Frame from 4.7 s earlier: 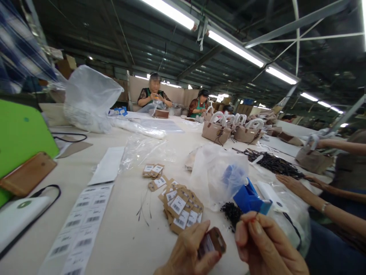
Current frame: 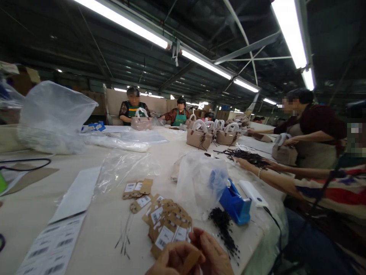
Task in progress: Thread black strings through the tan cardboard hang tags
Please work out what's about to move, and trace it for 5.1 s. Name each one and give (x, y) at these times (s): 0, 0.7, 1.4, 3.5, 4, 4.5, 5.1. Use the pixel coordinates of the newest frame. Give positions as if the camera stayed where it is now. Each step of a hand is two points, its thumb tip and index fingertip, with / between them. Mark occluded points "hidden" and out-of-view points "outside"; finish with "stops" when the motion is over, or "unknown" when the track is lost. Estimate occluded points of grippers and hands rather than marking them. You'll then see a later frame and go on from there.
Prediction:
tan cardboard hang tag: (191, 261) (178, 247) (178, 248) (203, 252) (164, 217) (137, 192) (137, 192)
thin black string: hidden (193, 227) (190, 226) hidden (142, 162) hidden hidden
left hand: outside/(199, 258) (178, 226)/(189, 219) (177, 224)/(190, 228) (208, 269)/(197, 230) unknown
right hand: (200, 231)/(194, 230) (197, 239)/(191, 225) (191, 234)/(183, 234) (202, 206)/(203, 212) (144, 168)/(145, 172) (167, 216)/(160, 212) (213, 269)/(206, 265)

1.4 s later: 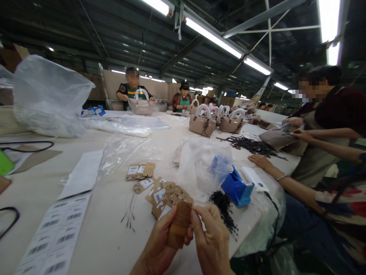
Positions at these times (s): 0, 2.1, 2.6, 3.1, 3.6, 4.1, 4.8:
tan cardboard hang tag: (180, 225) (203, 228) (166, 198) (139, 175) stops
tan cardboard hang tag: hidden hidden hidden hidden hidden (160, 211) (188, 223)
thin black string: (192, 206) hidden (143, 144) hidden hidden hidden hidden
left hand: (179, 204)/(191, 208) (207, 243)/(197, 209) unknown
right hand: (192, 213)/(185, 213) (205, 189)/(206, 194) (145, 150)/(146, 154) (169, 197)/(162, 193) (212, 243)/(206, 239) unknown

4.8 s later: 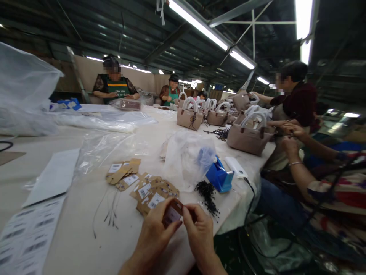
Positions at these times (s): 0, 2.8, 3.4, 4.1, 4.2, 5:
tan cardboard hang tag: (173, 214) (176, 236) (174, 230) (173, 224) (170, 222) (167, 220)
thin black string: hidden hidden hidden (197, 213) (189, 210) (181, 207)
left hand: (175, 217)/(172, 200) (176, 233)/(184, 232) (179, 227)/(183, 223) (174, 211)/(185, 209) (172, 208)/(184, 208) (168, 201)/(180, 205)

